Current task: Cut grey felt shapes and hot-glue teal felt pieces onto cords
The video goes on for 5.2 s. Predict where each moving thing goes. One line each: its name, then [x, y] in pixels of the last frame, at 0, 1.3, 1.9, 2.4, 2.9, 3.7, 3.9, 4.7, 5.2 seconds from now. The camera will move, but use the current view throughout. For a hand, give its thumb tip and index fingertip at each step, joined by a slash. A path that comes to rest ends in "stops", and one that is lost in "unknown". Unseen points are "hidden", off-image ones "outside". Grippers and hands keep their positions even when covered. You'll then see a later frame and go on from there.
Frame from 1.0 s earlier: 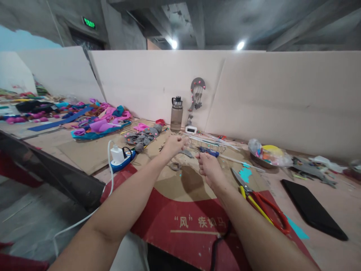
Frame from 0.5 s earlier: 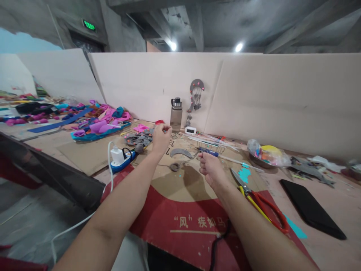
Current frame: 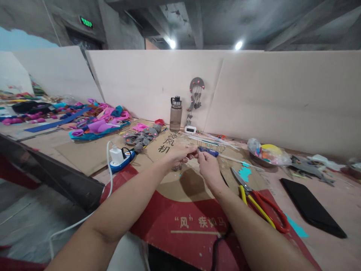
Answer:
red and yellow handled scissors: [254, 199] [254, 199] [254, 199] [252, 197] [216, 168] [209, 175] stops
thin grey-brown cord: [195, 154] [190, 158] [186, 159] [183, 157] stops
left hand: [201, 147]/[197, 156] [195, 147]/[194, 149] [191, 143]/[191, 146] [192, 145]/[191, 148] [188, 140]/[188, 145] [189, 143]/[189, 147] [189, 144]/[188, 149] stops
right hand: [199, 152]/[195, 159] [198, 153]/[194, 157] [231, 171]/[231, 177] [255, 199]/[258, 193] [208, 170]/[208, 160] [200, 171]/[197, 169] stops

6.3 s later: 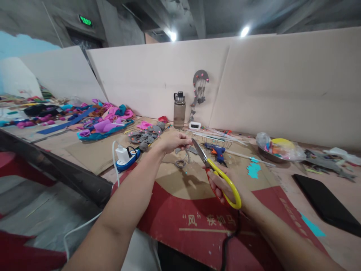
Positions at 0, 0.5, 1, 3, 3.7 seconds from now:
red and yellow handled scissors: [216, 175] [215, 172] [198, 188] [179, 180] [179, 180]
thin grey-brown cord: [187, 154] [182, 147] [171, 134] [183, 135] [183, 139]
left hand: [194, 142]/[189, 147] [184, 128]/[182, 131] [163, 114]/[164, 113] [172, 114]/[175, 117] [181, 126]/[181, 128]
right hand: [206, 172]/[201, 169] [207, 173]/[204, 166] [201, 191]/[196, 182] [185, 132]/[184, 134] [183, 143]/[185, 151]

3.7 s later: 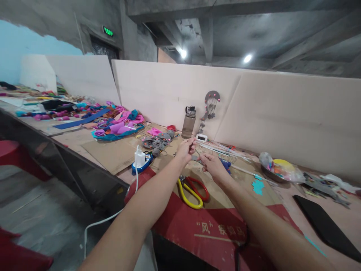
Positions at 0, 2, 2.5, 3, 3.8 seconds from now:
thin grey-brown cord: [197, 150] [194, 156] [193, 156] [182, 147] [184, 141]
grey felt crescent: [195, 158] [195, 158] [195, 158] [192, 158] [188, 152]
left hand: [196, 137]/[195, 140] [187, 149]/[183, 147] unknown
right hand: [199, 154]/[198, 161] [204, 158]/[202, 159] [205, 160]/[203, 160] [197, 160]/[200, 158] [191, 156]/[192, 155]

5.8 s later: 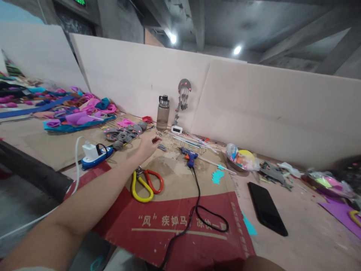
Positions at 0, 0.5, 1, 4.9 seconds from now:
red and yellow handled scissors: [144, 181] [144, 181] [141, 181] [235, 206]
left hand: [159, 141]/[162, 141] [159, 139]/[162, 139] [154, 134]/[157, 133] [180, 138]/[176, 142]

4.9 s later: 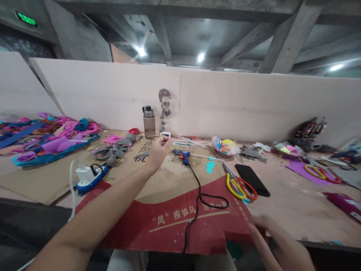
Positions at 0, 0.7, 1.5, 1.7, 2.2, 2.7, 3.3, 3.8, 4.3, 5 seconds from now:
stack of teal felt shapes: [210, 166] [209, 164] [187, 165] [184, 165] [180, 160] [179, 159] [179, 159] [177, 157] [174, 171] [173, 175]
small teal felt piece: [211, 159] [211, 159] [211, 159] [211, 159] [211, 159] hidden hidden hidden [176, 159] [175, 165]
left hand: [173, 140]/[170, 144] [181, 168]/[180, 170] [189, 168]/[187, 166] [186, 165]/[183, 167] [179, 162]/[176, 162] [178, 161]/[176, 162] [178, 161]/[176, 162] [176, 159]/[174, 161] [171, 170]/[175, 170] [172, 170]/[174, 168]
right hand: [250, 228]/[243, 220] [209, 167]/[211, 161] [183, 167]/[189, 165] [180, 167]/[185, 166] [211, 157]/[212, 155] [213, 158]/[209, 156] [211, 159]/[211, 157] [211, 155]/[212, 156] [178, 156]/[180, 156] [178, 165]/[178, 164]

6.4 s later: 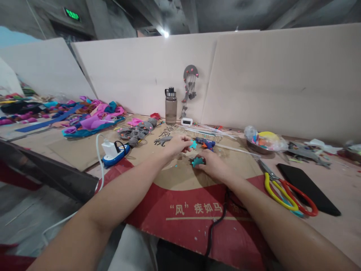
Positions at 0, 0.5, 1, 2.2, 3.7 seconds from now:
stack of teal felt shapes: [197, 161] [199, 162] [197, 164] [196, 165] [232, 138]
small teal felt piece: [194, 145] [195, 146] [200, 150] [194, 141] [195, 146]
right hand: [196, 166]/[195, 162] [203, 160]/[198, 156] [204, 149]/[201, 145] [198, 165]/[193, 163] [230, 138]/[230, 136]

